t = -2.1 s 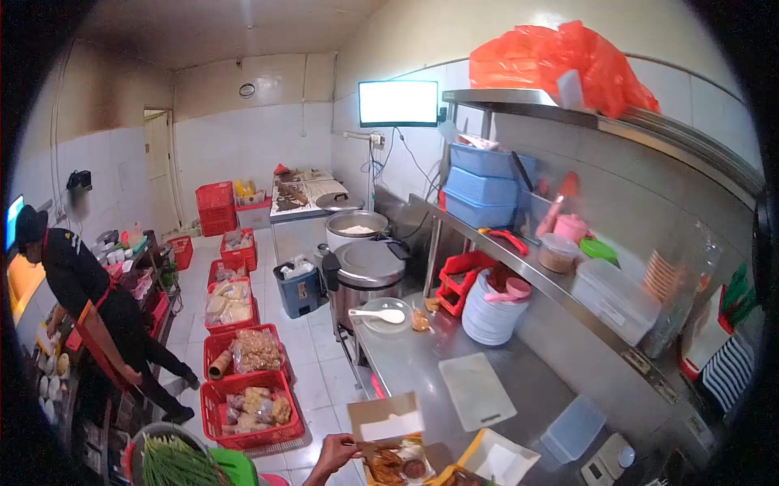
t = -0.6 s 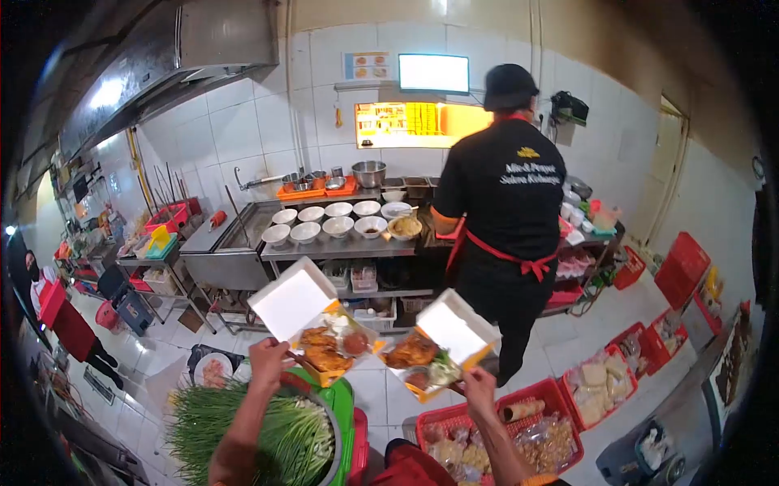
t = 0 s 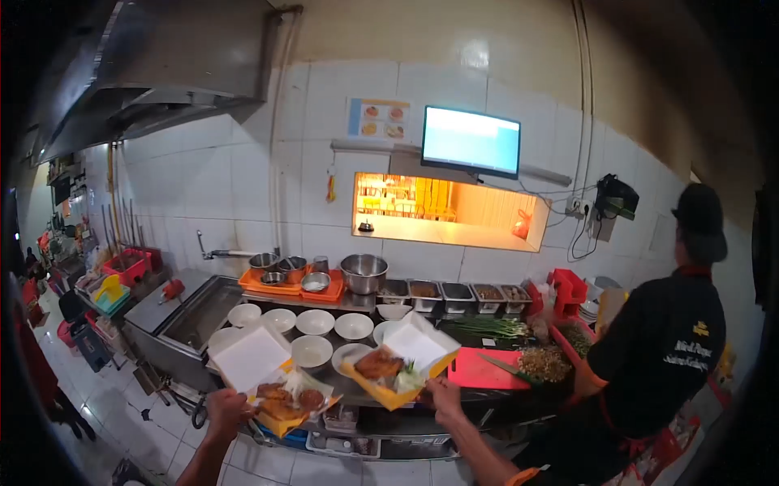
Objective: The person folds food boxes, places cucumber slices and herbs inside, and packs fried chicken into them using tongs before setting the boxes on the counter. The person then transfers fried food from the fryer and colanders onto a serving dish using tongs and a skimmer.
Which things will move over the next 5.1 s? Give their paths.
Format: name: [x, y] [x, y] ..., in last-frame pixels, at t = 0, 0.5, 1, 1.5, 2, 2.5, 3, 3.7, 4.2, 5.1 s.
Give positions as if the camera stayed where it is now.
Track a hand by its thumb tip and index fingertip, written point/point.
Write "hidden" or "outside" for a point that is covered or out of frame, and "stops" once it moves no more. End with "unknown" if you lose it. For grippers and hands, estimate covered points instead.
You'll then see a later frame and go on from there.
yellow takeaway box of fried chicken: [279, 391] [383, 242] [410, 228] [399, 227] [399, 227] hidden hidden hidden hidden hidden
yellow takeaway box of fried chicken: [394, 367] [449, 241] [444, 228] [442, 215] [442, 215] hidden hidden hidden hidden hidden
left hand: [244, 393]/[245, 399] [368, 252]/[364, 252] [402, 233]/[397, 236] [371, 222]/[363, 212] [365, 280]/[364, 270] [164, 400]/[161, 395] [86, 427]/[88, 428] unknown
right hand: [428, 379]/[426, 381] [458, 255]/[459, 260] [450, 235]/[451, 240] [466, 237]/[465, 241] [404, 292]/[404, 296] [193, 369]/[197, 373] [76, 355]/[75, 356] unknown

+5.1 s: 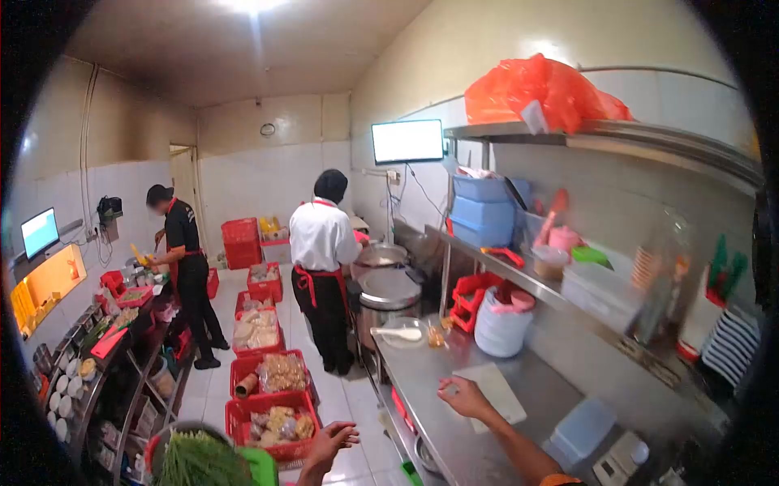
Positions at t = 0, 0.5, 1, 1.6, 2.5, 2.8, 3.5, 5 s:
left hand: [349, 429]/[353, 426] [275, 336]/[278, 335] [292, 270]/[295, 270] [353, 220]/[355, 221] unknown
right hand: [439, 393]/[441, 386] [378, 220]/[380, 200] [386, 150]/[386, 146] [371, 195]/[370, 191] unknown

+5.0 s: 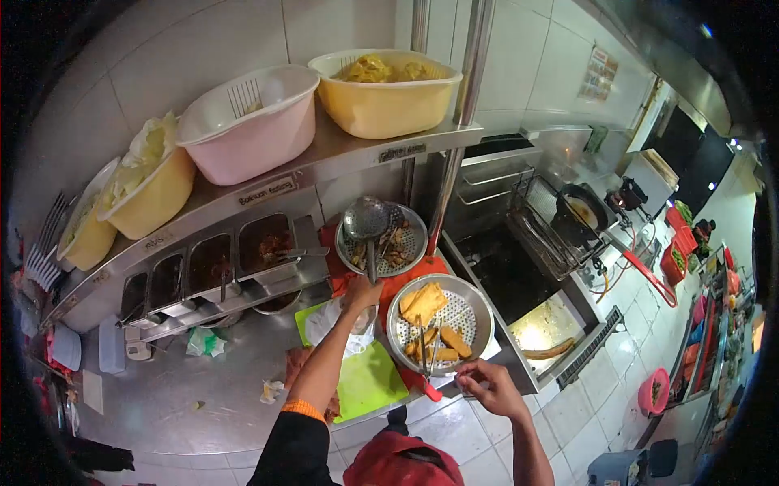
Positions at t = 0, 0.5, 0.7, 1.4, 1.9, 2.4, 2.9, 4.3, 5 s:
perforated metal skimmer: [368, 233] [350, 267] [352, 319] [339, 330] [339, 306] [343, 308] [346, 323] [368, 288] [369, 286]
metal tongs: [392, 243] [392, 243] [380, 241] [389, 245] [393, 244] [398, 244] [402, 243] [399, 257] [400, 241]
left hand: [382, 281]/[371, 285] [373, 351]/[358, 359] [386, 402]/[370, 412] [360, 416]/[345, 423] [355, 401]/[344, 391] [360, 394]/[351, 397] [362, 411]/[353, 411] [388, 361]/[377, 350] [390, 360]/[378, 351]
right hand: [465, 381]/[463, 375] [400, 255]/[404, 250] [379, 254]/[387, 247] [394, 253]/[404, 244] [379, 258]/[387, 254] [416, 259]/[418, 257] [421, 252]/[421, 244] [416, 263]/[413, 255] [417, 251]/[417, 244]

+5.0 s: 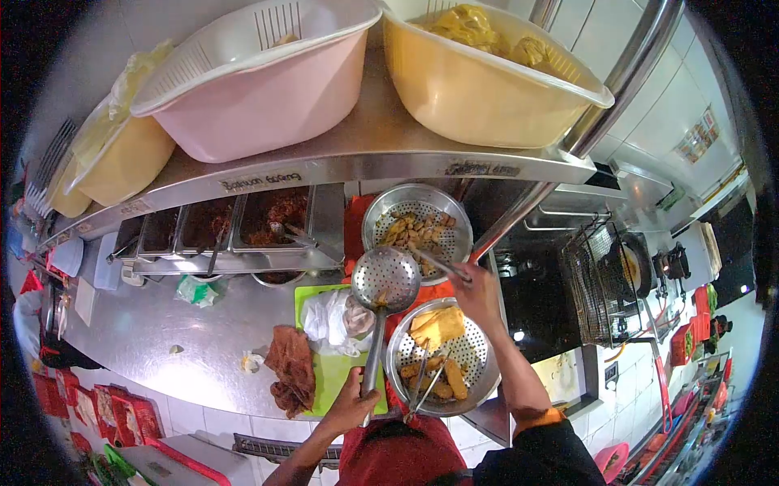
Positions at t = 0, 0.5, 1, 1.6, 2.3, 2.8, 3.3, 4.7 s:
metal tongs: [438, 264] [433, 256] [435, 267] [448, 278] [444, 275] [441, 264] [438, 265] [400, 299]
right hand: [454, 278]/[457, 269] [438, 266]/[443, 257] [441, 277]/[446, 271] [458, 290]/[461, 276] [462, 285]/[463, 276] [451, 276]/[455, 266] [448, 276]/[452, 267] [418, 307]/[422, 294]

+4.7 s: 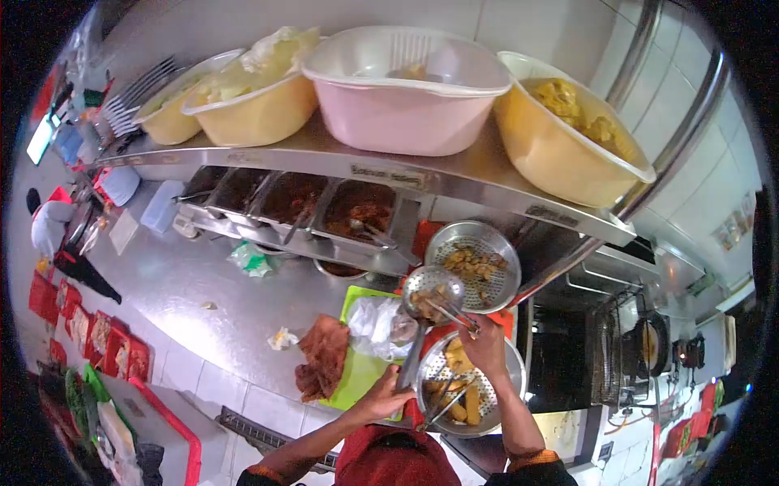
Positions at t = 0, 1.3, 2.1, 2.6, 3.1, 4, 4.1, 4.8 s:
metal tongs: [452, 315] [495, 302] [490, 283] [492, 281] [489, 288] [484, 293] stops
right hand: [466, 325]/[471, 314] [512, 305]/[518, 304] [493, 293]/[500, 296] [495, 292]/[502, 292] [492, 294]/[498, 290] [486, 308]/[491, 306] [487, 312]/[490, 308] unknown

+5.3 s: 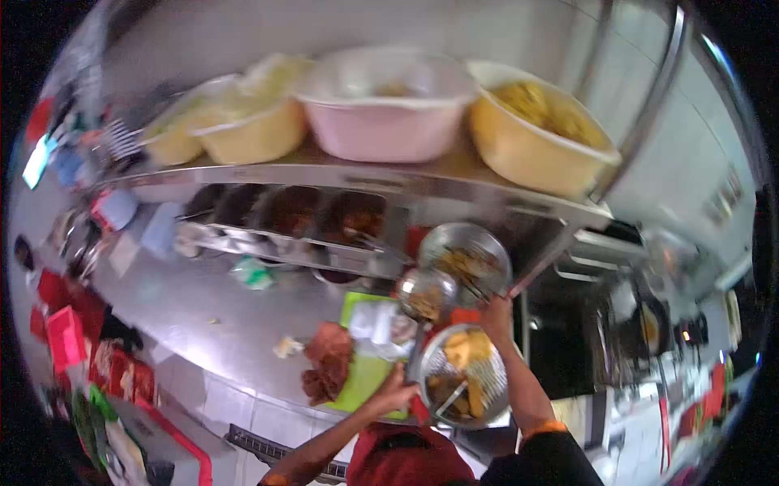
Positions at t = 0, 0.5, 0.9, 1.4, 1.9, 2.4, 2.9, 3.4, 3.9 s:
metal tongs: [480, 293] [477, 291] [482, 282] [460, 307] [460, 319] [457, 312] [452, 316] [458, 312] [444, 306]
right hand: [482, 302]/[486, 299] [482, 298]/[490, 291] [487, 291]/[493, 288] [473, 318]/[477, 308] [473, 327]/[477, 318] [468, 319]/[471, 308] [463, 326]/[469, 311] [470, 323]/[477, 312] [453, 320]/[459, 311]

